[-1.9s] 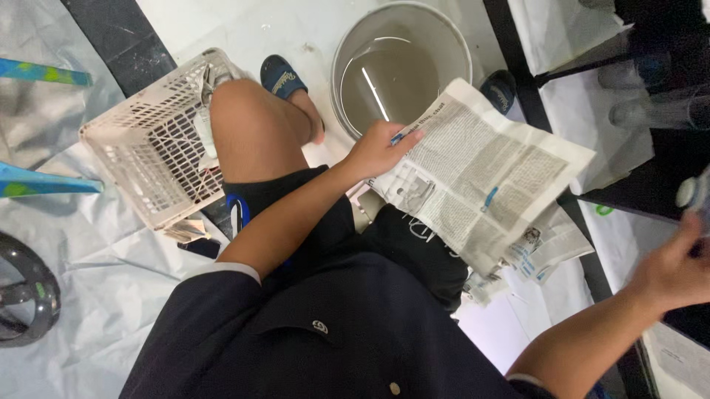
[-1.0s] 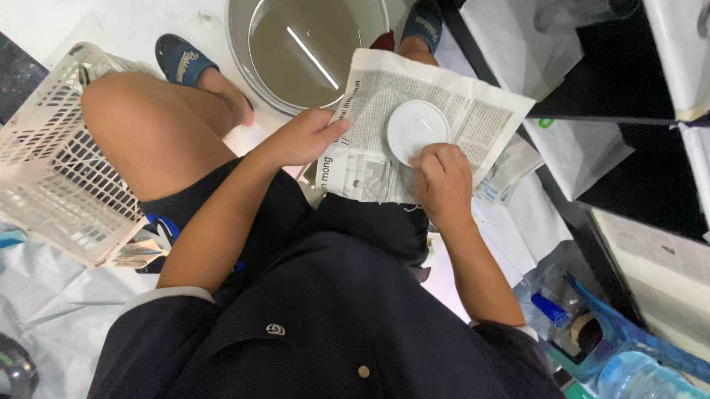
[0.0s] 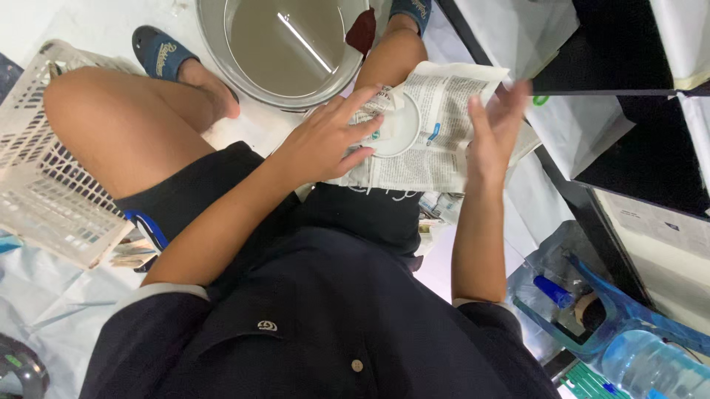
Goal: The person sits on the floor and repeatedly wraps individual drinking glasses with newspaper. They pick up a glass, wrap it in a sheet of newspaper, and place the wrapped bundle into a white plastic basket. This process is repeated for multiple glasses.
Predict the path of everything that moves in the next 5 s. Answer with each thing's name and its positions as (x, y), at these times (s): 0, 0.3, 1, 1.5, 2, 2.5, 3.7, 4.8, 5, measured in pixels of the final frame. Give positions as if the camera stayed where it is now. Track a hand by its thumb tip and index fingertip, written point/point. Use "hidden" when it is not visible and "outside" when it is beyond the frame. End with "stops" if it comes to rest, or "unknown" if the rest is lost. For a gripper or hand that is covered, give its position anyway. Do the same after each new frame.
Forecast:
newspaper sheet with dense text columns: (427, 131) (417, 132) (389, 143) (408, 147) (388, 131) (372, 144) (400, 132) (350, 81) (92, 87)
left hand: (367, 156)/(377, 122) (372, 155)/(379, 115) (394, 122)/(409, 101) (399, 149)/(406, 121) (381, 137)/(390, 122) (364, 148)/(350, 141) (387, 169)/(394, 151) (326, 117)/(293, 64) (117, 106)/(82, 90)
right hand: (469, 102)/(511, 81) (445, 139)/(443, 125) (370, 189)/(380, 141) (458, 162)/(459, 154) (381, 166)/(392, 125) (383, 157)/(383, 128) (394, 191)/(407, 139) (356, 170)/(374, 103) (248, 220)/(221, 184)

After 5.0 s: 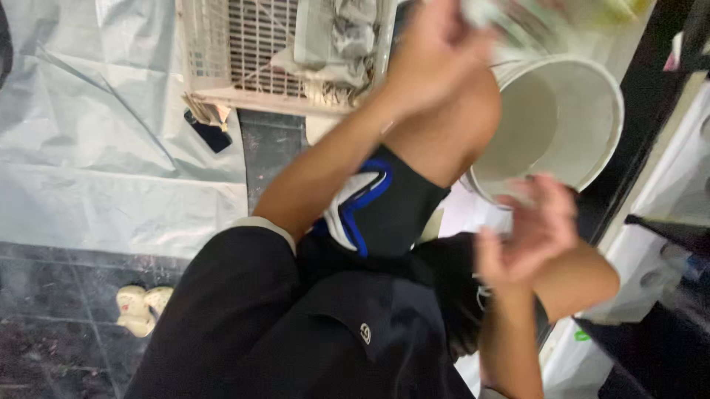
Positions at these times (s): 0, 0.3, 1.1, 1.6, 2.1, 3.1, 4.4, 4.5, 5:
newspaper sheet with dense text columns: (505, 20) (280, 12) (335, 70) hidden hidden hidden hidden hidden hidden
newspaper sheet with blue heading and photo: (520, 242) (520, 242) (520, 242) (520, 242) (520, 242) (520, 242) (552, 388) outside (514, 255)
left hand: (492, 47)/(488, 8) (294, 32)/(280, 21) (339, 59)/(335, 36) (547, 363)/(552, 372) (525, 360)/(538, 368) (530, 337)/(548, 337) outside/(598, 383) outside/(583, 386) (506, 214)/(525, 191)
right hand: (486, 230)/(540, 208) (322, 197)/(322, 170) (347, 170)/(339, 158) (523, 308)/(533, 301) (439, 261)/(438, 251) (455, 244)/(455, 240) outside/(515, 395) outside/(512, 389) (505, 389)/(499, 355)

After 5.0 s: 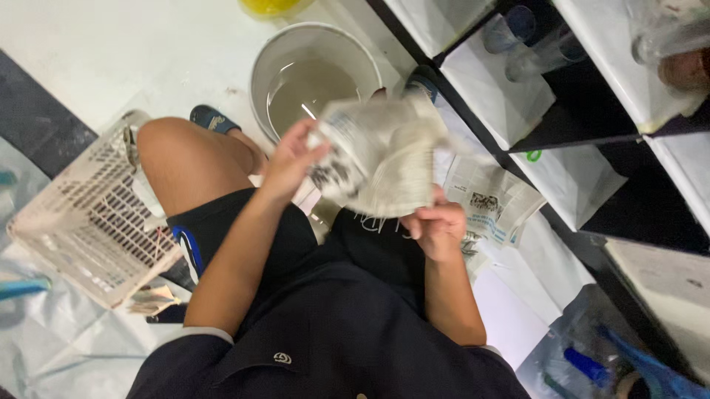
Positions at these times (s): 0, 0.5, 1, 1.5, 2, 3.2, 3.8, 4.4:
newspaper sheet with blue heading and photo: (377, 155) (375, 145) (421, 170) (409, 167) (417, 160) (393, 166) (396, 164) (423, 161)
small pale ceramic saucer: hidden hidden hidden outside outside (457, 73) (412, 164) hidden
left hand: (328, 144)/(328, 123) (305, 129)/(312, 131) (358, 158)/(358, 153) (367, 156)/(363, 150) (376, 127)/(374, 126) (362, 142)/(363, 142) (355, 152)/(352, 144) (400, 207)/(406, 177)
right hand: (443, 227)/(419, 213) (449, 245)/(428, 235) (498, 241)/(511, 220) (412, 219)/(437, 177) (485, 101)/(507, 60) (456, 131)/(458, 108) (415, 196)/(417, 191) (411, 199)/(418, 178)

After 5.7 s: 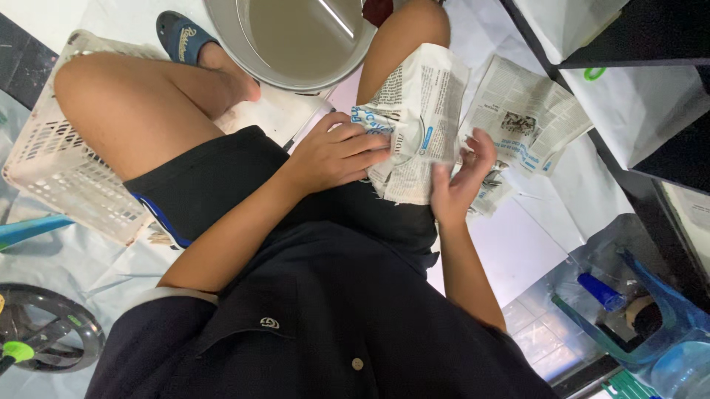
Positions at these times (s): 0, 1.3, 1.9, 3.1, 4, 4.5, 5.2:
newspaper sheet with blue heading and photo: (413, 124) (424, 109) (399, 93) (380, 133) (318, 126) (235, 137) (185, 143)
left hand: (370, 170)/(388, 151) (382, 144)/(392, 126) (372, 127)/(365, 94) (377, 136)/(380, 117) (296, 123)/(304, 111) unknown
right hand: (438, 164)/(461, 144) (389, 218)/(395, 160) (360, 191)/(372, 140) (388, 133)/(374, 120) (341, 176)/(325, 134) (161, 235)/(124, 222) (163, 230)/(142, 228)

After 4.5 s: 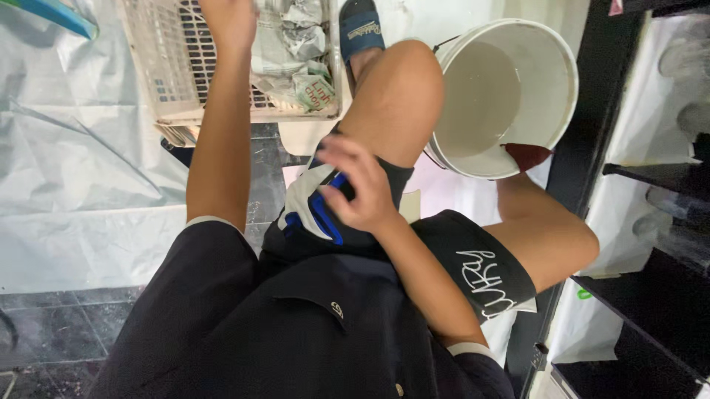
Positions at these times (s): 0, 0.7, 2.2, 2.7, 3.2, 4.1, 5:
newspaper sheet with blue heading and photo: (398, 146) (293, 76) hidden hidden hidden hidden hidden
newspaper sheet with red headline: hidden hidden (503, 334) (489, 324) outside outside outside
right hand: (322, 192)/(322, 163) (320, 185)/(315, 173) (388, 260)/(396, 262) (389, 264)/(389, 265) (443, 333)/(446, 329) (491, 347)/(496, 340) (483, 340)/(490, 320)

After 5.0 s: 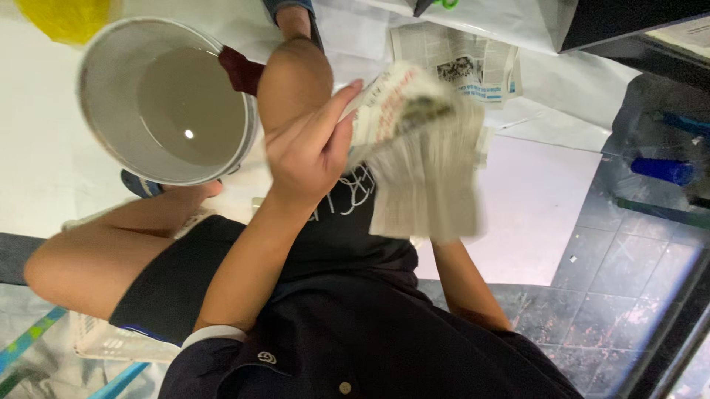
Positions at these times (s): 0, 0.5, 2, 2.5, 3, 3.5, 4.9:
newspaper sheet with red headline: (419, 150) (291, 264) (74, 201) (137, 204) (144, 222) (200, 258) (244, 197)
small clear glass: hidden hidden hidden (276, 127) (254, 188) (251, 183) (265, 85)
left hand: (347, 117)/(348, 93) (224, 163)/(218, 148) (265, 150)/(278, 147) (258, 144)/(275, 142) (260, 159)/(276, 143) (267, 201)/(282, 174) (246, 114)/(255, 105)
right hand: (428, 184)/(434, 146) (425, 139)/(428, 125) unknown

